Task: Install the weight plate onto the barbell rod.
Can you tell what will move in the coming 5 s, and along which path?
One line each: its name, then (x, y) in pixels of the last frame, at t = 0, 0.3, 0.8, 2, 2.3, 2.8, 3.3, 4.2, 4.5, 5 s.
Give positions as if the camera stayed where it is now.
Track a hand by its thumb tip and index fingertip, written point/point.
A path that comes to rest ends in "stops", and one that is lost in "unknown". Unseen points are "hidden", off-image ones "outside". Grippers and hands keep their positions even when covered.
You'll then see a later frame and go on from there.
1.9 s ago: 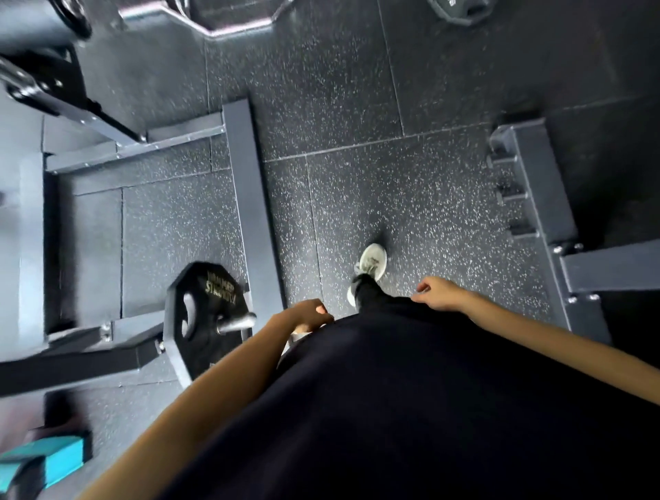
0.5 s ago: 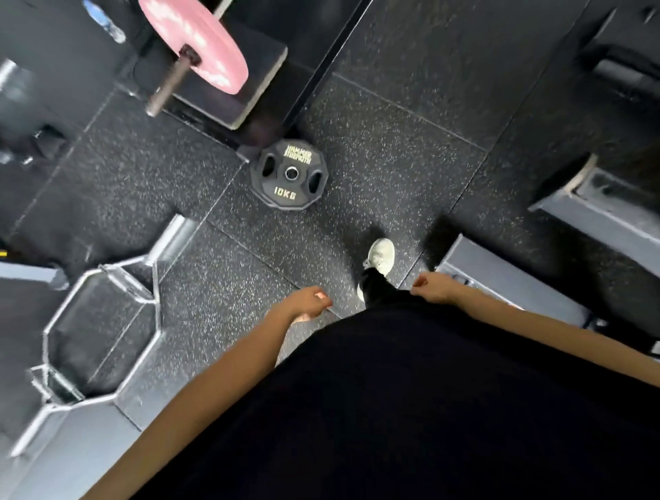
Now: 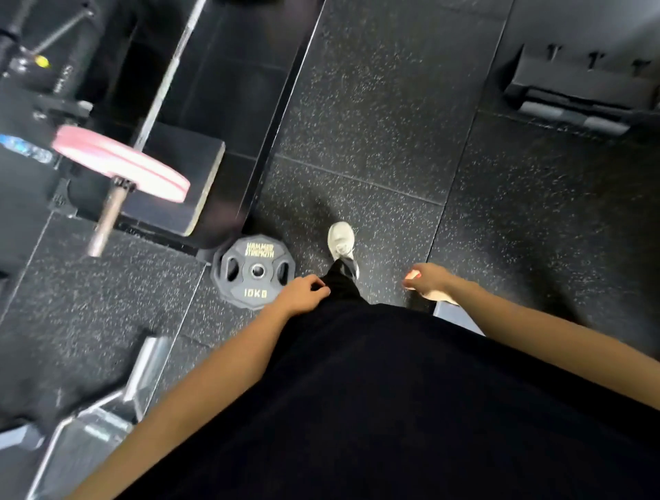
left hand: (328, 285)/(324, 285) (337, 155)/(332, 163) (385, 33)/(377, 46) outside outside outside outside outside outside outside
right hand: (403, 278)/(409, 274) (414, 172)/(418, 175) (462, 30)/(464, 43) outside outside outside outside outside outside outside

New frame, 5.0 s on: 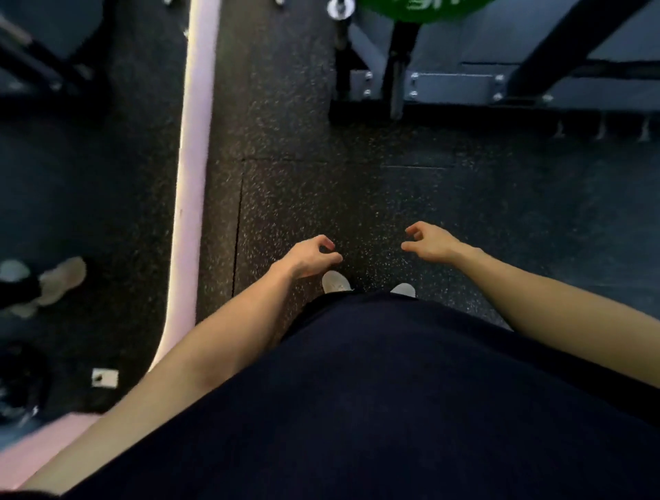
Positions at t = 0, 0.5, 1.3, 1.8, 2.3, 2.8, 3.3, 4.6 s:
left hand: (343, 256)/(334, 248) (367, 192)/(357, 178) unknown
right hand: (403, 245)/(409, 231) (446, 201)/(457, 184) unknown

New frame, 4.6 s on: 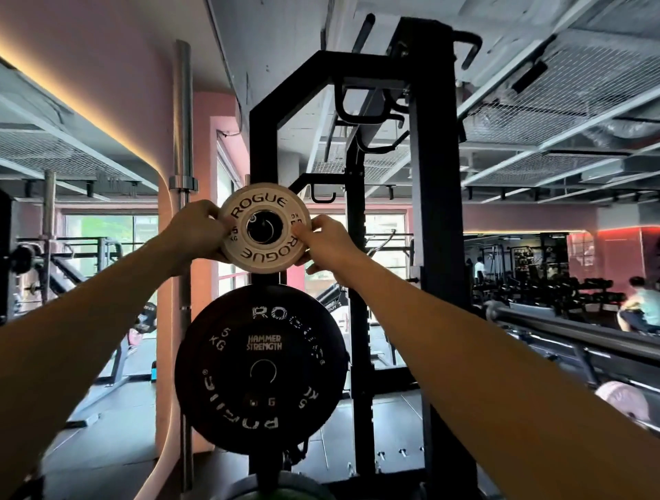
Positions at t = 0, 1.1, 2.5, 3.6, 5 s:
small white Rogue weight plate: (265, 228) (618, 267) (638, 261) outside (580, 328)
left hand: (231, 221)/(228, 222) (536, 249)/(514, 250) (601, 254)/(590, 253) outside (534, 329)/(541, 323)
right hand: (298, 225)/(304, 233) outside/(655, 275) (652, 261)/(643, 267) outside (580, 329)/(581, 332)

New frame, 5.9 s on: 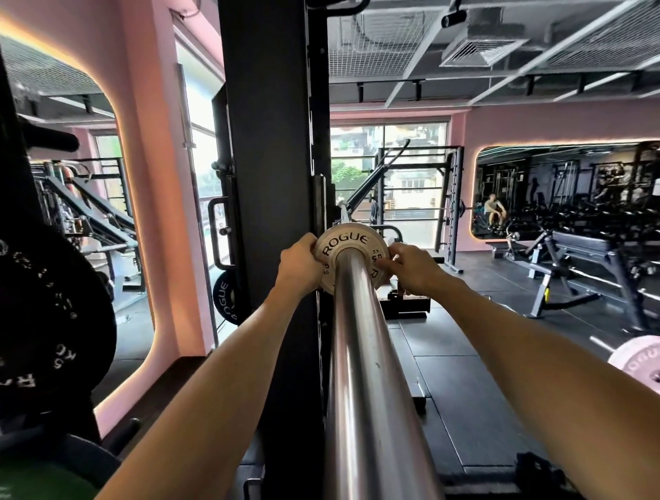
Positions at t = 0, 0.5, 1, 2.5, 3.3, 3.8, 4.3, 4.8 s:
black barbell collar clamp: (539, 474) (539, 474) (539, 474) (538, 468) (600, 448) outside hidden outside
left hand: (314, 261)/(319, 256) (324, 275)/(311, 276) (423, 374)/(404, 358) (538, 477)/(530, 470) (564, 392)/(561, 413) outside unknown
right hand: (378, 261)/(383, 263) (375, 273)/(388, 273) (476, 370)/(488, 342) (567, 484)/(561, 472) (652, 433)/(631, 441) outside unknown

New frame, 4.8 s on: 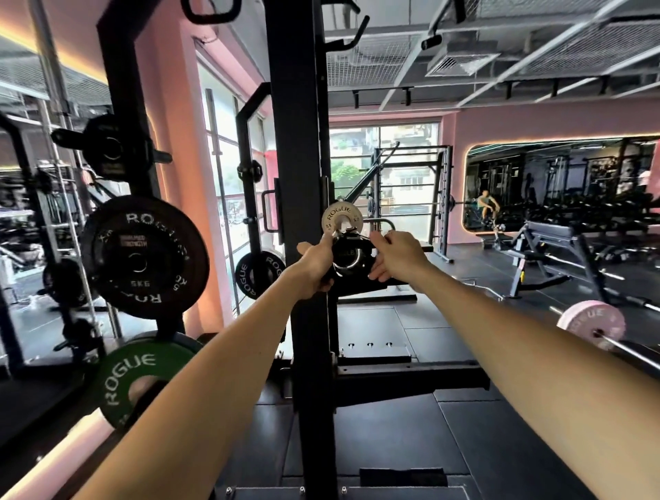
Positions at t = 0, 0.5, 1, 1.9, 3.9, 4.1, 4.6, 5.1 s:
black barbell collar clamp: (350, 255) (346, 243) (343, 228) (344, 222) (341, 223) (341, 223) hidden hidden
left hand: (329, 231)/(319, 245) (326, 226)/(332, 243) (329, 217)/(338, 231) (331, 216)/(339, 224) (379, 319)/(371, 322) (410, 394)/(401, 394) outside outside
right hand: (369, 231)/(375, 256) (362, 229)/(366, 241) (354, 216)/(357, 229) (348, 204)/(353, 216) (396, 317)/(399, 316) (436, 394)/(440, 393) outside outside

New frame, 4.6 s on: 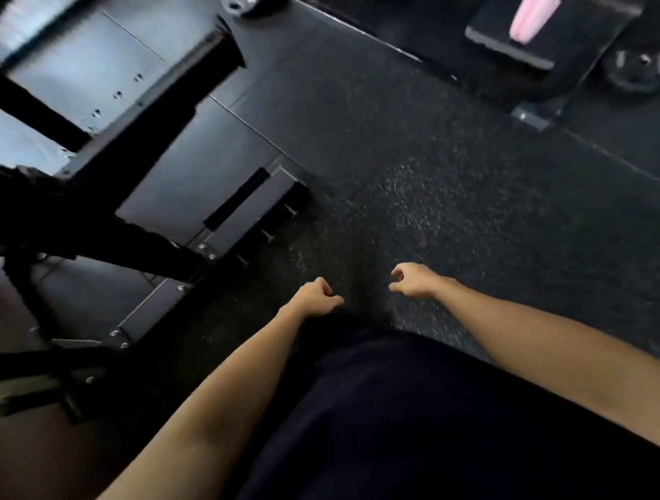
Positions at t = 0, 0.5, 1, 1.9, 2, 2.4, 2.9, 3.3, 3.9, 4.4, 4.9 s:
left hand: (345, 300)/(331, 296) (336, 223)/(328, 228) (310, 135)/(304, 142) outside/(235, 5) outside outside outside outside outside outside outside
right hand: (388, 287)/(392, 275) (414, 232)/(416, 236) (368, 107)/(370, 110) outside outside outside outside outside outside outside outside

